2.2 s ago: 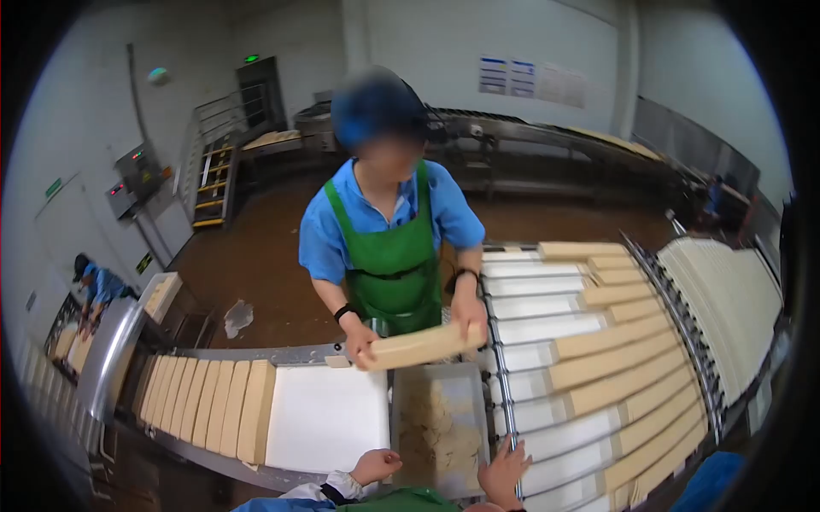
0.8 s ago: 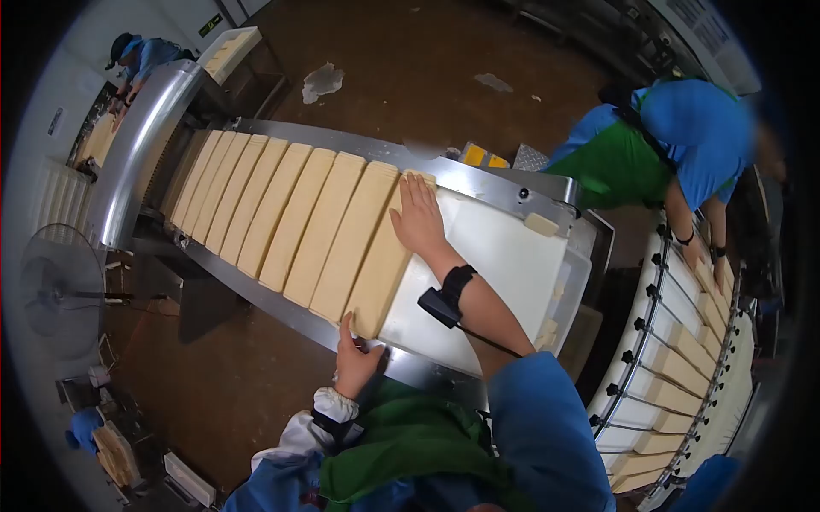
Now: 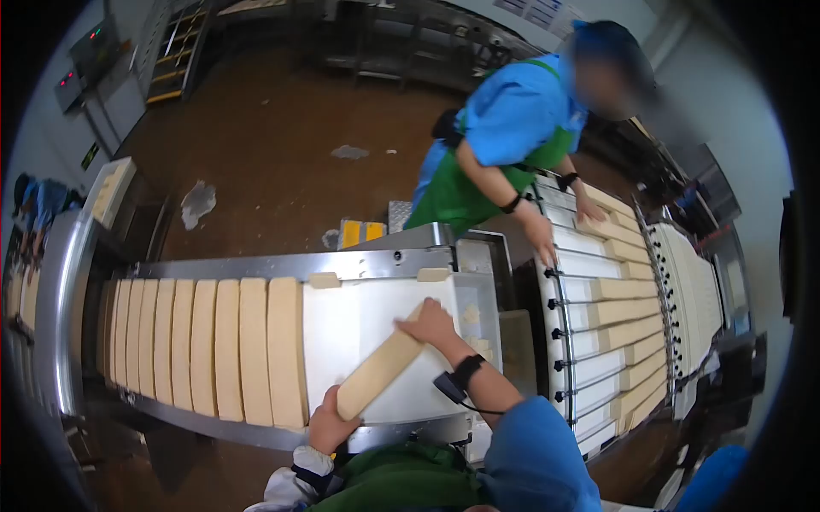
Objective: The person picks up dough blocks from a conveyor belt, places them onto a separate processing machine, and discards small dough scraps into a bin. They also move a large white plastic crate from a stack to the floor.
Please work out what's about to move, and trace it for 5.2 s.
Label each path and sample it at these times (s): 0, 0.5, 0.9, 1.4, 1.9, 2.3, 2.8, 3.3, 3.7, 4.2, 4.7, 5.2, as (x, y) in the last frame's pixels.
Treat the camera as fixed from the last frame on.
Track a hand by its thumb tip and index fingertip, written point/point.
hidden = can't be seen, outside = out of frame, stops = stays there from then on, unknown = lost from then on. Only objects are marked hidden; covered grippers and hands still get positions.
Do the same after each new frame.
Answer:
long beige dough block: (382, 365) (507, 367) (609, 370) (620, 360) (631, 366) stops
long beige dough block: (255, 351) (255, 351) (255, 351) (255, 351) (255, 351) (255, 351) (297, 358) (295, 362) (357, 368) (469, 390) (595, 403) (625, 391)
left hand: (362, 419)/(336, 384) (437, 399)/(432, 367) (582, 397)/(584, 364) (585, 363)/(581, 356) (574, 369)/(572, 349) (509, 396)/(501, 386) (329, 429)/(293, 416) (321, 416)/(287, 399) (346, 420)/(320, 390) (414, 416)/(409, 385) (573, 432)/(576, 402) (584, 398)/(583, 389)
right hand: (401, 327)/(424, 304) (526, 362)/(528, 343) (611, 375)/(616, 350) (600, 375)/(612, 362) (574, 354)/(596, 338) (544, 374)/(554, 354) (318, 340)/(312, 313) (281, 304)/(286, 284) (368, 316)/(390, 300) (500, 384)/(502, 365) (599, 405)/(605, 379) (609, 406)/(620, 391)

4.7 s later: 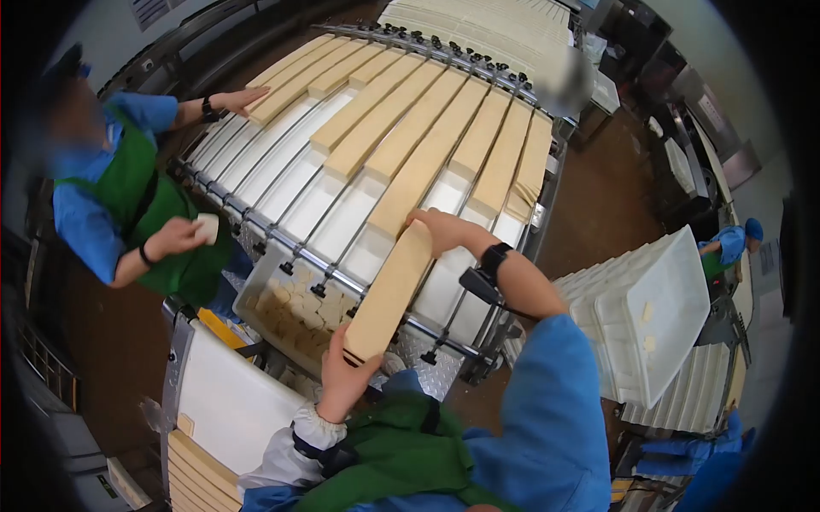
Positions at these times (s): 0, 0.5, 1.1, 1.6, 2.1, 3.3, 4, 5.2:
long beige dough block: (388, 292) (434, 221) (436, 214) stops
long beige dough block: (208, 486) (208, 486) (208, 486) (208, 486) (208, 486) (218, 465) (243, 423) (491, 270)
small dough scrap: hidden (393, 272) (359, 330) (386, 356) (294, 370) hidden hidden hidden
left hand: (380, 359)/(351, 324) (401, 273)/(388, 269) (345, 337)/(344, 321) (373, 356)/(383, 345) (303, 372)/(289, 353) (251, 486)/(240, 490) (252, 463)/(230, 454) (479, 334)/(462, 307)
right hand: (436, 255)/(408, 225) (427, 262)/(421, 234) (380, 333)/(369, 300) (388, 358)/(389, 345) (319, 344)/(312, 324) (181, 447)/(172, 433) (247, 393)/(229, 383) (496, 191)/(515, 185)

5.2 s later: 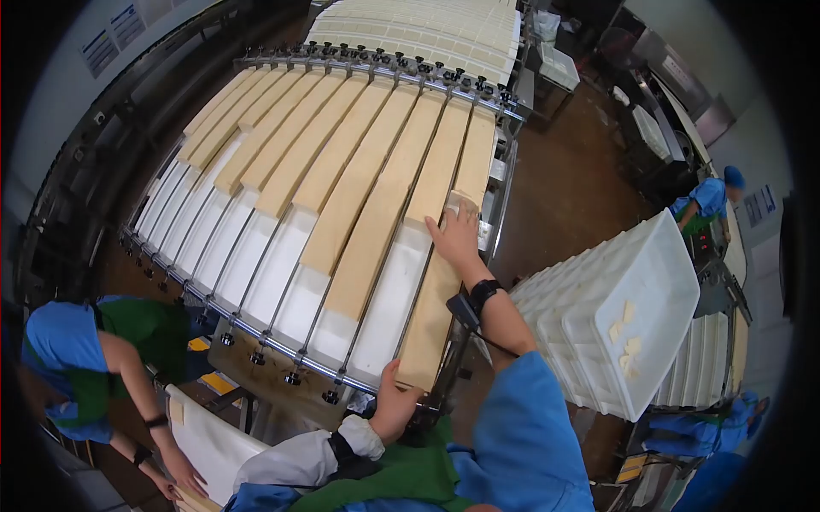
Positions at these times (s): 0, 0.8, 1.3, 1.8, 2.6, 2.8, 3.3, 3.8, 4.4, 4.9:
long beige dough block: (433, 311) (438, 289) (439, 283) (442, 276) (454, 246) stops
long beige dough block: outside outside outside outside outside outside (228, 499) (228, 497) (232, 477) (235, 343)
small dough scrap: hidden hidden (419, 350) (425, 345) (260, 395) hidden hidden hidden hidden hidden
left hand: (420, 388)/(402, 360) (426, 360)/(409, 340) (427, 358)/(412, 342) (427, 344)/(414, 336) (269, 418)/(249, 413) (247, 460)/(233, 460) outside outside (249, 509)/(230, 505) (233, 407)/(202, 386)
right hand: (429, 221)/(453, 207) (451, 208)/(468, 189) (451, 199)/(482, 185) (447, 192)/(474, 176) (399, 324)/(378, 281) (270, 384)/(236, 363) (193, 498)/(177, 489) (188, 493)/(176, 480) (213, 458)/(201, 451) (251, 305)/(241, 267)

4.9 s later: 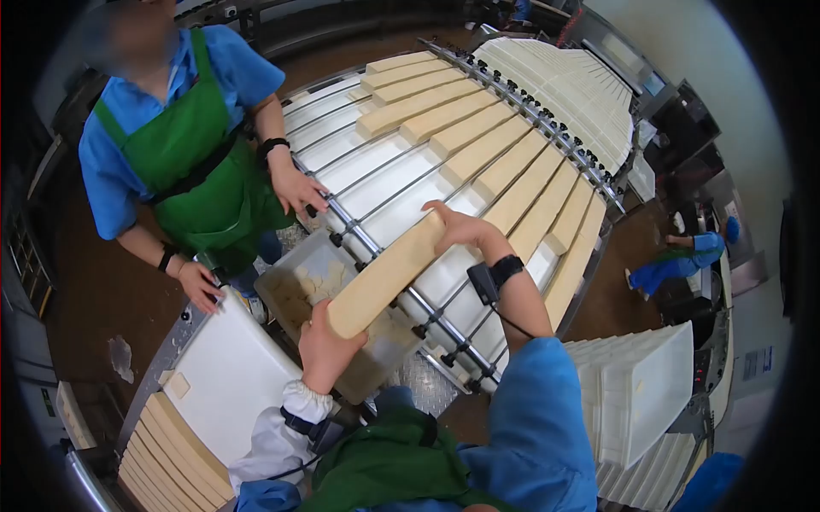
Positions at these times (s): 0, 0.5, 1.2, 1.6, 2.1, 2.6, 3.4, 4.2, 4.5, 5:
long beige dough block: (386, 275) (451, 216) (450, 224) stops
long beige dough block: (190, 447) (190, 447) (190, 447) (199, 436) (212, 441) (231, 417) (491, 346) (520, 299) (532, 291) (532, 291)
small dough scrap: hidden hidden hidden hidden hidden hidden hidden (493, 329) (403, 343) hidden
left hand: (362, 336)/(330, 302) (413, 255)/(389, 236) (295, 350)/(256, 343) (248, 475)/(229, 487) (238, 480)/(226, 477) (247, 471)/(215, 457) (474, 414)/(453, 374) (489, 332)/(483, 318) (404, 367)/(381, 342) (415, 408)/(410, 386)
right hand: (430, 248)/(421, 213) (412, 243)/(410, 224) (364, 277)/(353, 246) (204, 411)/(185, 395) (170, 414)/(156, 397) (212, 384)/(212, 346) (536, 320)/(517, 291) (507, 320)/(517, 286) (504, 349)/(537, 321) (494, 399)/(524, 381)

